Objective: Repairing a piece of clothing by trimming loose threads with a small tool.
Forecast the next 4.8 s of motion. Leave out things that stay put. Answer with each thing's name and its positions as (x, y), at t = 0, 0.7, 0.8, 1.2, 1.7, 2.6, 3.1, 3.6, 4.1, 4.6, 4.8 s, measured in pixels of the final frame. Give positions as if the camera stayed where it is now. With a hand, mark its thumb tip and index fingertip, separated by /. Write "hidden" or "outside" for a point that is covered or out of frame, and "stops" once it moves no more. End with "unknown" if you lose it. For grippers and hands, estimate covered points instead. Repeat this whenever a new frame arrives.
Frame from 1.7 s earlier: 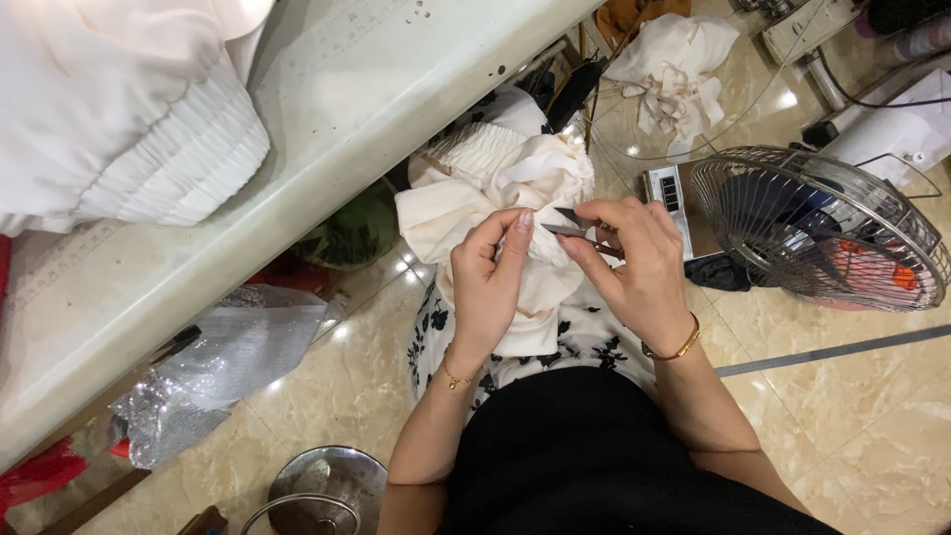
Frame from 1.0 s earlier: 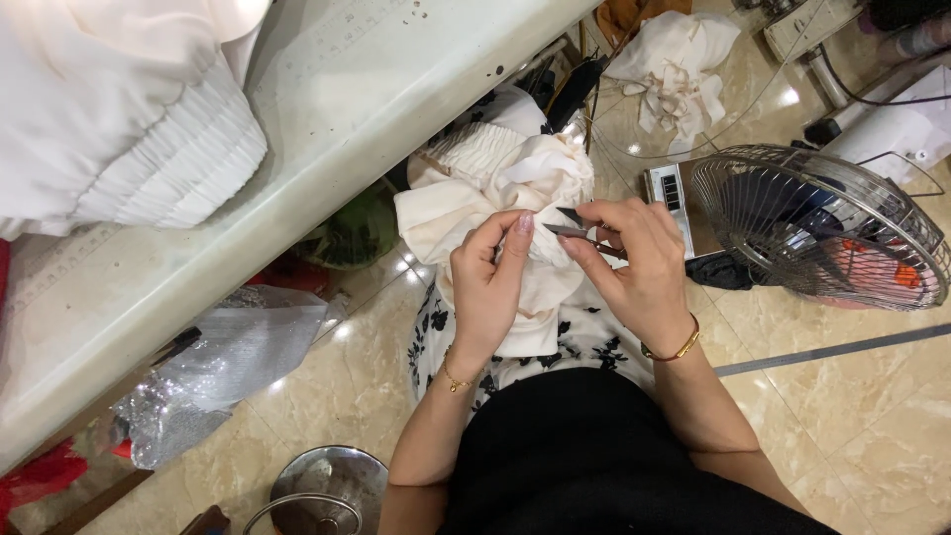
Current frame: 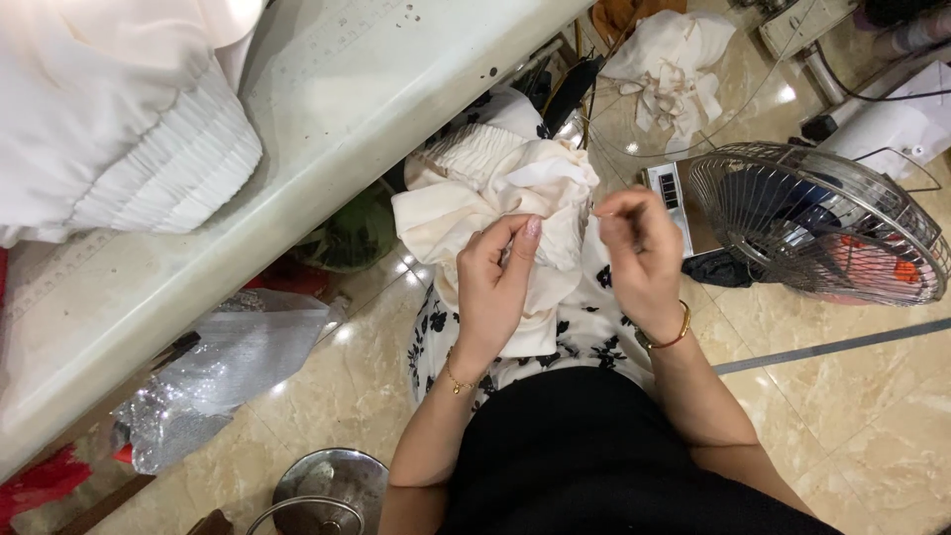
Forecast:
cream garment with elastic waistband: (498, 208) (500, 209) (500, 208) (499, 209) (496, 208) (494, 207) (491, 208) (510, 215) (521, 212) (508, 213) (507, 212)
metal thread snips: (602, 249) (613, 237) (616, 240) (615, 225) (602, 231) (575, 241) (614, 245) (653, 250) (602, 252) (605, 251) (601, 260)
left hand: (536, 226)/(539, 225) (551, 236)/(551, 226) (551, 233)/(553, 227) (547, 238)/(562, 233) (539, 230)/(548, 227) (539, 230)/(543, 241) (538, 231)/(544, 240) (569, 263)/(558, 253) (502, 223)/(499, 212) (549, 239)/(572, 244) (541, 231)/(551, 242)
right hand: (603, 217)/(604, 212) (580, 213)/(589, 214) (586, 209)/(591, 214) (593, 214)/(576, 208) (619, 221)/(605, 216) (556, 259)/(580, 236) (602, 231)/(601, 217) (621, 223)/(634, 230) (602, 224)/(605, 219) (604, 222)/(608, 217) (599, 228)/(601, 225)

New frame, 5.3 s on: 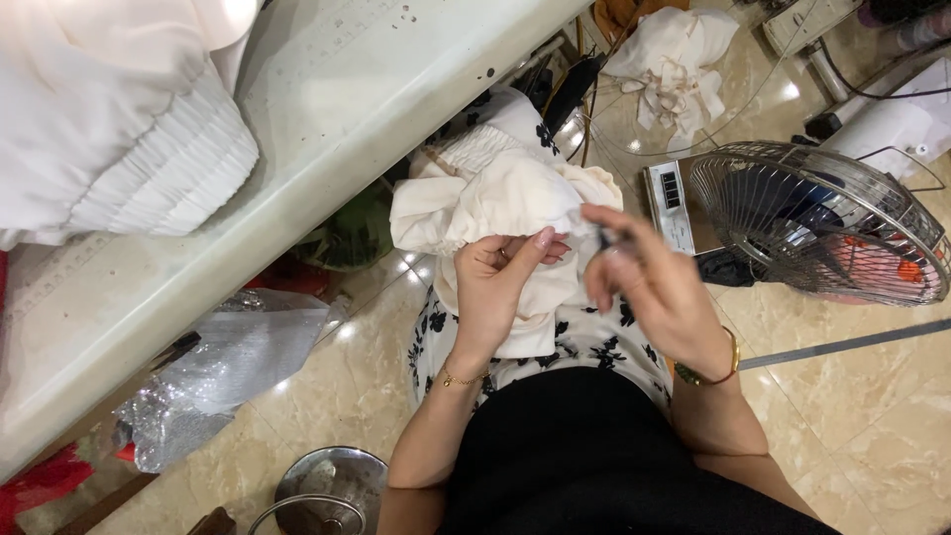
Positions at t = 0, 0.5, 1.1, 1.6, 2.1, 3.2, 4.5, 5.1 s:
metal thread snips: (614, 242) (588, 249) (588, 252) (632, 250) (618, 228) (597, 234) (635, 229) (591, 247)
left hand: (545, 237)/(554, 234) (545, 243)/(555, 243) (546, 247)/(558, 243) (555, 247)/(566, 243) (557, 240)/(571, 247) (541, 236)/(548, 246) (553, 240)/(559, 233) (531, 225)/(546, 220)
right hand: (609, 256)/(588, 212) (578, 265)/(565, 214) (583, 263)/(564, 215) (591, 253)/(598, 217) (585, 232)/(602, 229) (583, 260)/(606, 234) (601, 218)/(603, 215) (583, 255)/(583, 259)

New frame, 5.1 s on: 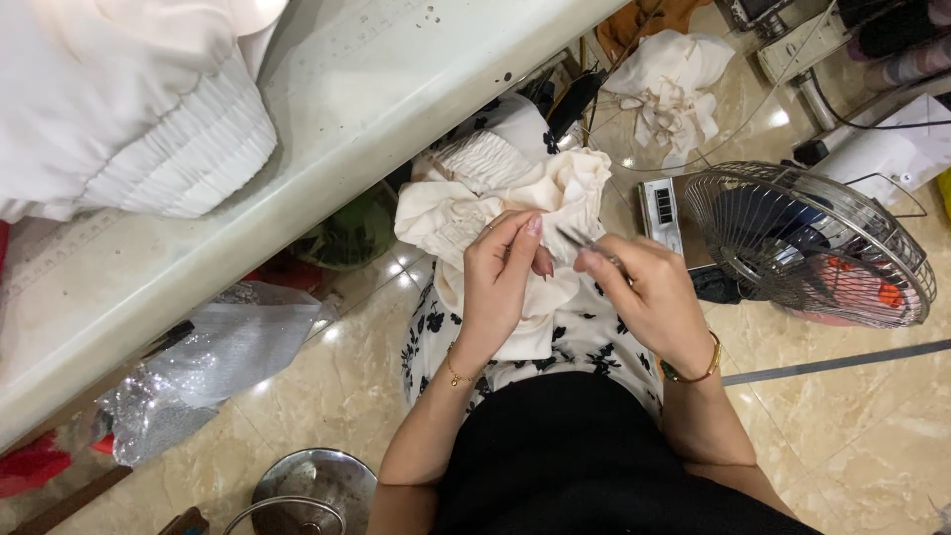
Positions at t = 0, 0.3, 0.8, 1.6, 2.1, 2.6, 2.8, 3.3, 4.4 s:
metal thread snips: (594, 250) (588, 250) (591, 251) (617, 257) (663, 213) (645, 231) (610, 241) (586, 242) (607, 239)
left hand: (537, 226)/(551, 222) (534, 224)/(550, 225) (533, 225)/(550, 228) (546, 232)/(556, 240) (544, 231)/(553, 250) (541, 230)/(554, 240) (531, 226)/(544, 229) (535, 231)/(544, 226) (532, 233)/(549, 239)
right hand: (587, 258)/(586, 262) (581, 262)/(587, 269) (585, 260)/(589, 273) (570, 251)/(580, 231) (629, 212)/(626, 221) (611, 234)/(611, 214) (595, 261)/(603, 211) (575, 262)/(597, 235) (598, 251)/(596, 240)

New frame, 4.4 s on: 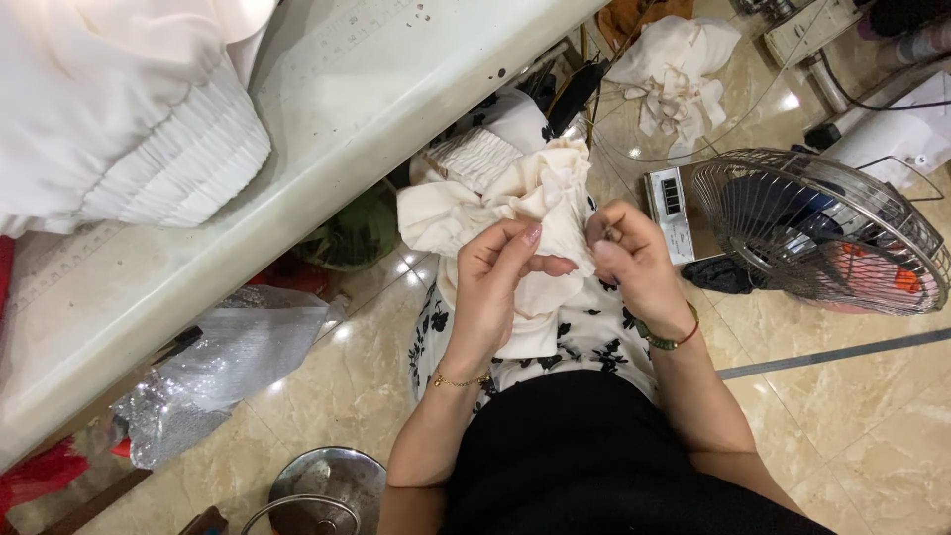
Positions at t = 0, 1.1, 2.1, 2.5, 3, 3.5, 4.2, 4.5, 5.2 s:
metal thread snips: (606, 235) hidden (625, 245) (599, 242) (598, 236) (594, 236) (593, 240) (640, 248) (628, 243)
left hand: (528, 230)/(547, 237) (544, 239)/(555, 235) (531, 229)/(548, 228) (526, 225)/(547, 226) (533, 227)/(551, 226) (537, 229)/(553, 231) (542, 228)/(548, 228) (577, 262)/(567, 240) (564, 260)/(568, 254)
right hand: (597, 247)/(596, 236) (613, 234)/(614, 209) (612, 258)/(625, 224) (576, 260)/(600, 235) (575, 254)/(603, 232) (572, 256)/(601, 230) (573, 252)/(605, 241) (587, 265)/(598, 200) (601, 242)/(582, 219)

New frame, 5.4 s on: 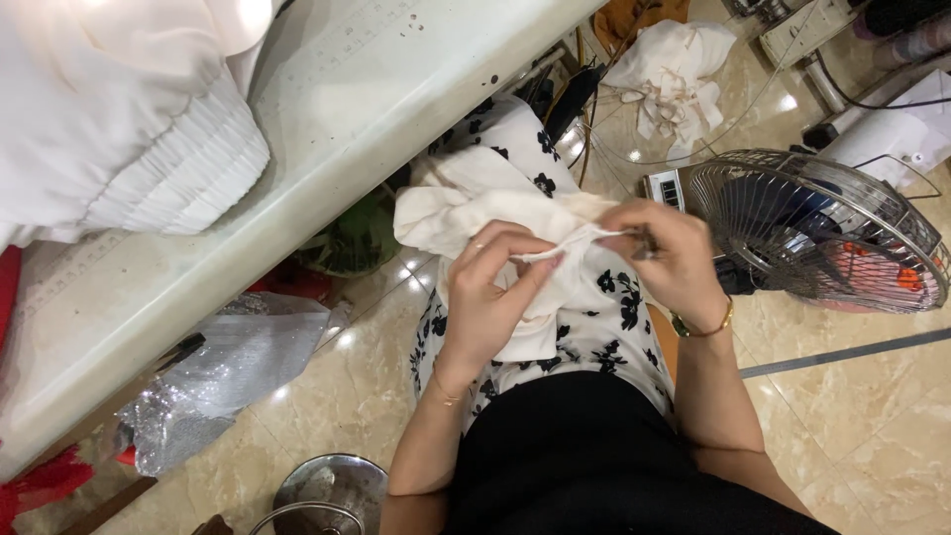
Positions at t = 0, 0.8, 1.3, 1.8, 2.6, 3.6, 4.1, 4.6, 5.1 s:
cream garment with elastic waistband: (502, 218) (505, 216) (518, 207) (509, 207) (502, 214) stops
metal thread snips: (640, 244) (606, 240) (622, 226) (622, 243) (588, 253) (580, 250) (616, 243) (600, 232) (613, 247)
left hand: (552, 263)/(550, 247) (523, 244)/(511, 250) (527, 244)/(496, 233) (528, 221)/(538, 241) (541, 243)/(551, 248) (541, 243)/(547, 243) (541, 245)/(545, 235) (539, 237)/(541, 253) (535, 233)/(541, 241)
right hand: (597, 248)/(603, 234) (590, 232)/(594, 209) (617, 209)/(624, 201) (608, 222)/(627, 215) (586, 262)/(564, 224) (571, 259)/(552, 224) (588, 246)/(568, 220) (563, 237)/(570, 226) (586, 219)/(600, 220)

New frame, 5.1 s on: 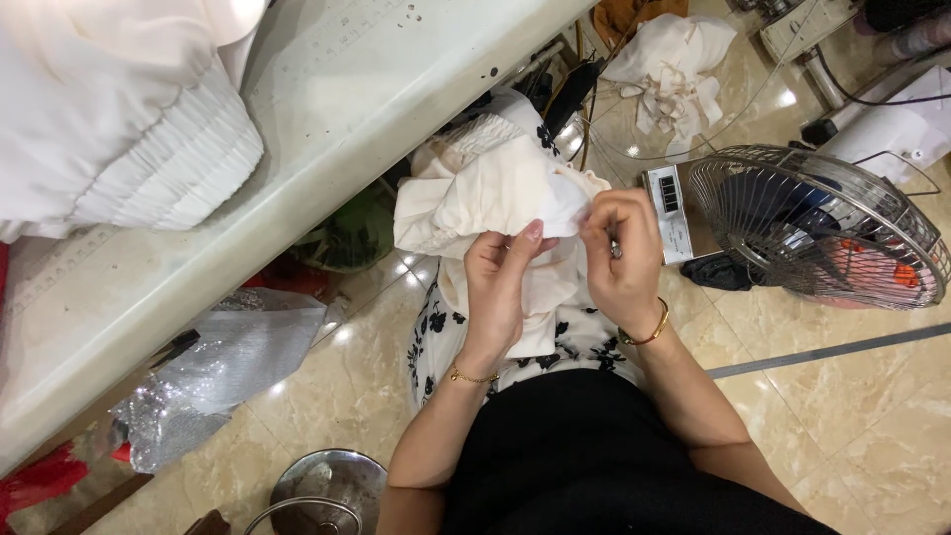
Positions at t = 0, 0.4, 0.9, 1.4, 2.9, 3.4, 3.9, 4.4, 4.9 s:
metal thread snips: (614, 244) (601, 243) (607, 210) (590, 224) (638, 211) (642, 222) (634, 239) stops
left hand: (534, 230)/(540, 238) (542, 229)/(555, 231) (529, 223)/(535, 217) (517, 217)/(525, 236) (596, 276)/(582, 257) (603, 275)/(591, 228) (606, 281)/(580, 243) (604, 279)/(576, 251) (601, 286)/(572, 250)
right hand: (587, 216)/(601, 217) (567, 233)/(576, 233) (577, 205)/(578, 219) (586, 239)/(594, 213) (634, 210)/(589, 180) (634, 223)/(592, 182) (619, 239)/(584, 197) (614, 240)/(584, 199) (613, 240)/(577, 203)

